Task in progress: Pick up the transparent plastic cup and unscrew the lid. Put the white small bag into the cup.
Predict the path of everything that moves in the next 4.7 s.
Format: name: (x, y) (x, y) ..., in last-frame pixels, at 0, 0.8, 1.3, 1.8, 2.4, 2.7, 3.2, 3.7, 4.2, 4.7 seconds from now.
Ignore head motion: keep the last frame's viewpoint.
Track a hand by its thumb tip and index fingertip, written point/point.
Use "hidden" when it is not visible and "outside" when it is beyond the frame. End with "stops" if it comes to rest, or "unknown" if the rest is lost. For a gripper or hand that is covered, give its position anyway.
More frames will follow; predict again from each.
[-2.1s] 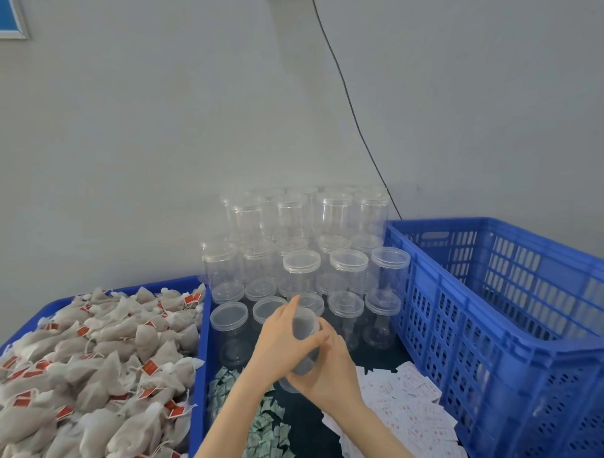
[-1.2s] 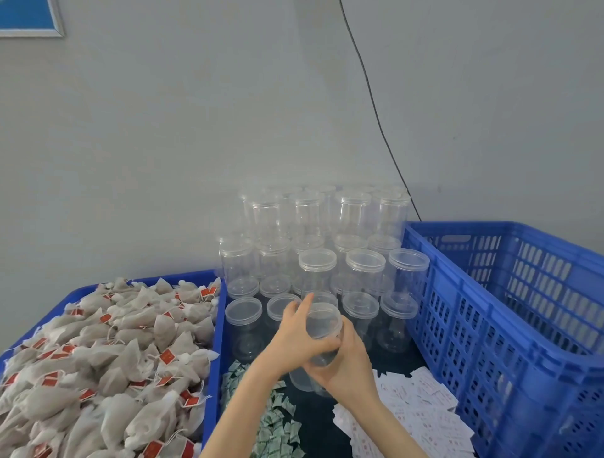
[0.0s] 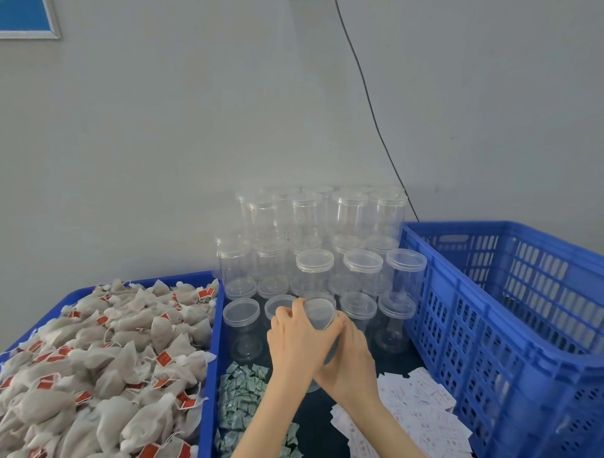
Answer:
transparent plastic cup: (323, 342) (349, 342) (347, 346) (333, 338) (272, 367) (262, 371) (248, 375) (261, 370) (258, 372) (252, 378)
translucent round lid: (318, 314) (287, 308) (308, 367) (305, 374) stops
white tea bag with red tag: hidden hidden hidden hidden hidden (196, 350) (221, 290) (261, 374) (256, 389) (249, 395)
left hand: (339, 311)/(300, 293) (307, 314)/(270, 300) (325, 377)/(299, 352) (293, 340)/(288, 325) (202, 355)/(204, 345) (194, 344)/(196, 342) (205, 282)/(212, 287) (264, 354)/(276, 356) (194, 352)/(198, 344) (170, 333)/(170, 320)
right hand: (300, 358)/(325, 318) (326, 353)/(363, 314) (325, 367)/(358, 319) (309, 349)/(342, 307) (251, 392)/(278, 332) (240, 401)/(265, 341) (226, 407)/(253, 346) (230, 403)/(259, 336) (241, 396)/(258, 342) (232, 402)/(252, 347)

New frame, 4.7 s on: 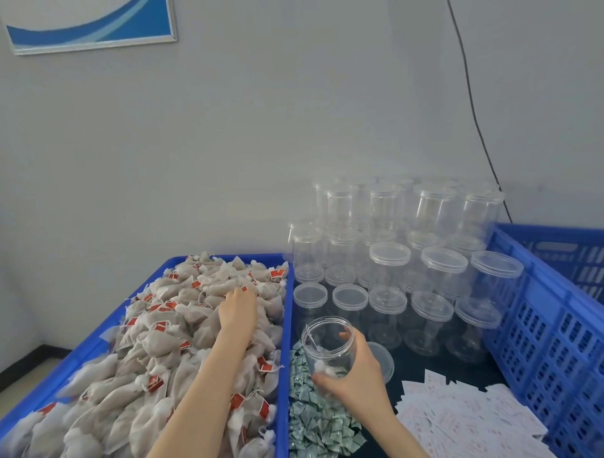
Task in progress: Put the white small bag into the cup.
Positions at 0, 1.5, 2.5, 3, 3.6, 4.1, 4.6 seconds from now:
transparent plastic cup: (329, 355) (323, 359) (326, 358) (325, 355) (326, 358) (318, 361) (322, 357)
white tea bag with red tag: (236, 297) (322, 367) (323, 369) hidden hidden hidden hidden
white tea bag with red tag: hidden (257, 311) (322, 339) (333, 349) (334, 354) (326, 356) hidden
white tea bag with red tag: hidden hidden hidden hidden (262, 319) (283, 282) (322, 358)
left hand: (251, 303)/(251, 291) (262, 321)/(263, 310) (329, 324)/(333, 322) (310, 305)/(319, 297) (266, 323)/(266, 320) (272, 268)/(279, 268) (320, 343)/(330, 345)
right hand: (309, 374)/(331, 326) (305, 383)/(330, 330) (304, 380)/(329, 326) (305, 378)/(330, 324) (307, 382)/(333, 328) (300, 385)/(322, 336) (300, 381)/(319, 327)

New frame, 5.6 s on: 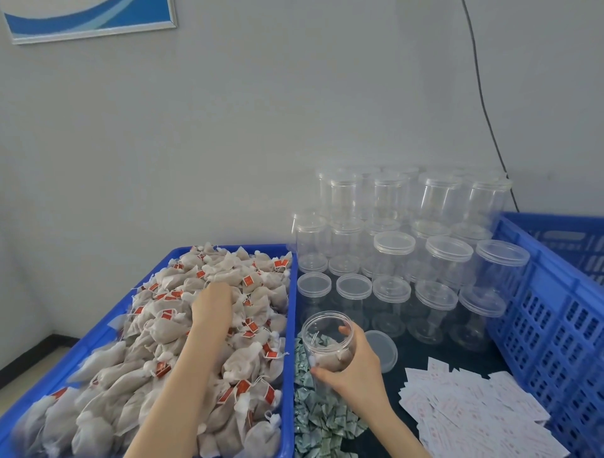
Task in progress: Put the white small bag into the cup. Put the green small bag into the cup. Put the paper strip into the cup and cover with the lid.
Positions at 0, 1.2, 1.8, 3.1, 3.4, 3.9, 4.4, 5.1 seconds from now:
transparent plastic cup: (329, 350) (369, 351) (391, 357) (410, 364) (432, 356) (451, 345) (453, 345) (463, 340)
white tea bag with red tag: (219, 297) (375, 345) (395, 350) hidden hidden hidden hidden hidden
small green sachet: hidden hidden hidden (412, 345) (432, 346) (452, 341) (455, 338) (463, 334)
white printed paper strip: hidden hidden hidden hidden hidden (416, 375) (424, 378) (408, 330)
left hand: (221, 305)/(226, 302) (365, 305)/(375, 308) (341, 370)/(343, 361) (407, 339)/(406, 347) (422, 309)/(426, 311) (432, 398)/(427, 395) (427, 392)/(434, 399) (393, 336)/(398, 340)
right hand: (308, 372)/(335, 322) (345, 366)/(375, 324) (367, 371)/(401, 329) (388, 383)/(410, 334) (409, 373)/(433, 330) (428, 361)/(463, 320) (431, 358)/(463, 319) (436, 353)/(474, 314)

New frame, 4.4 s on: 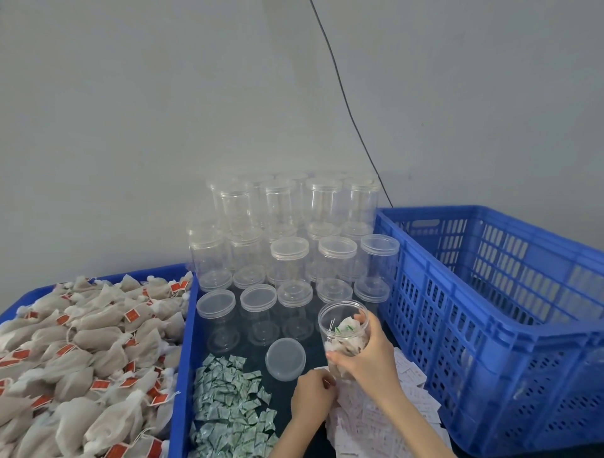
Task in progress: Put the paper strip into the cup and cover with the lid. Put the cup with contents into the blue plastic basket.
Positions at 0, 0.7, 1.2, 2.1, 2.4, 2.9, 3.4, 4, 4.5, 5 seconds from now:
transparent plastic cup: (344, 338) (350, 333) (329, 349) (324, 347) (329, 324) (357, 309) (435, 208) (460, 278) hidden hidden
white printed paper strip: (327, 375) (308, 332) (324, 330) (319, 338) (329, 308) (352, 289) hidden hidden hidden hidden
left hand: (330, 388)/(335, 393) (295, 342)/(301, 345) (308, 334)/(309, 342) (310, 312)/(310, 305) (339, 334)/(323, 301) (371, 317)/(357, 283) (384, 285)/(389, 271) (432, 257)/(444, 248) (420, 260)/(433, 253) (403, 270)/(416, 263)
right hand: (326, 357)/(351, 311) (329, 351)/(357, 306) (311, 373)/(333, 323) (304, 374)/(325, 321) (312, 342)/(333, 295) (337, 310)/(349, 254) (421, 186)/(447, 160) (436, 270)/(460, 246) unknown

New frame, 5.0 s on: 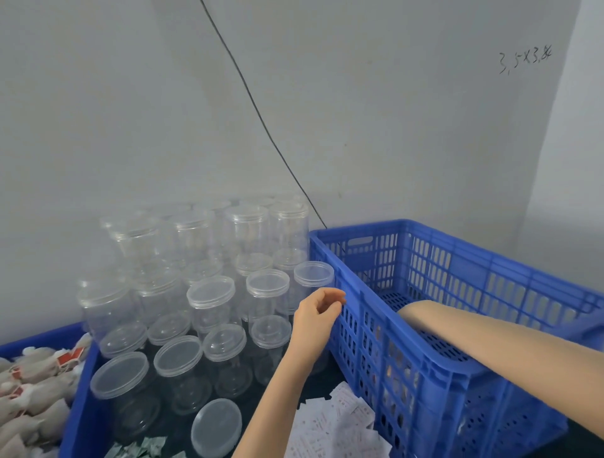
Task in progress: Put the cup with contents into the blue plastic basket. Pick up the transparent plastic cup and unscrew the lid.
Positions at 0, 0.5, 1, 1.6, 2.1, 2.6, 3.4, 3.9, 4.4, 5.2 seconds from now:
transparent plastic cup: (216, 313) (216, 313) (215, 313) (220, 341) (196, 421) (190, 404) (200, 409) outside (207, 439) outside
translucent round lid: (211, 291) (211, 291) (210, 290) (206, 308) (176, 370) (169, 375) (173, 394) (177, 417) (173, 427) (173, 442)
left hand: (336, 305)/(347, 297) (235, 318)/(233, 300) (230, 320)/(186, 306) (228, 349)/(207, 331) (187, 382)/(178, 318) (194, 367)/(165, 350) (210, 398)/(164, 360) (163, 435)/(150, 369) (223, 424)/(172, 385) (206, 444)/(176, 393)
right hand: (389, 345)/(390, 354) (298, 281)/(292, 267) (212, 332)/(215, 307) (207, 329)/(229, 299) (163, 452)/(181, 367) (133, 455)/(177, 384) (155, 451)/(194, 391) outside/(178, 425) outside/(207, 396) outside/(208, 418)

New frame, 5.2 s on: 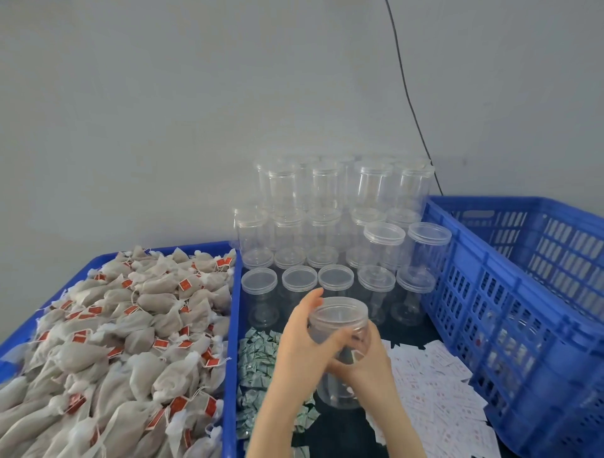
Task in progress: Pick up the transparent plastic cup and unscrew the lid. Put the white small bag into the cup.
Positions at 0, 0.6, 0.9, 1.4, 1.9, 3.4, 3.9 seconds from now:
transparent plastic cup: (340, 358) (336, 333) (337, 361) (376, 331) (399, 328) (269, 340) (254, 342)
translucent round lid: (338, 313) (328, 308) (335, 311) (312, 283) (327, 331) (322, 335) (322, 335)
white tea bag with red tag: hidden hidden hidden hidden hidden (159, 304) (213, 261)
left hand: (347, 329)/(327, 289) (357, 319)/(312, 287) (334, 322)/(316, 272) (332, 283)/(294, 267) (347, 339)/(304, 313) (167, 321)/(172, 316) (217, 256)/(217, 247)
right hand: (313, 365)/(339, 319) (308, 345)/(336, 306) (328, 374)/(324, 320) (344, 335)/(391, 302) (367, 336)/(415, 304) (242, 367)/(275, 304) (226, 367)/(261, 306)

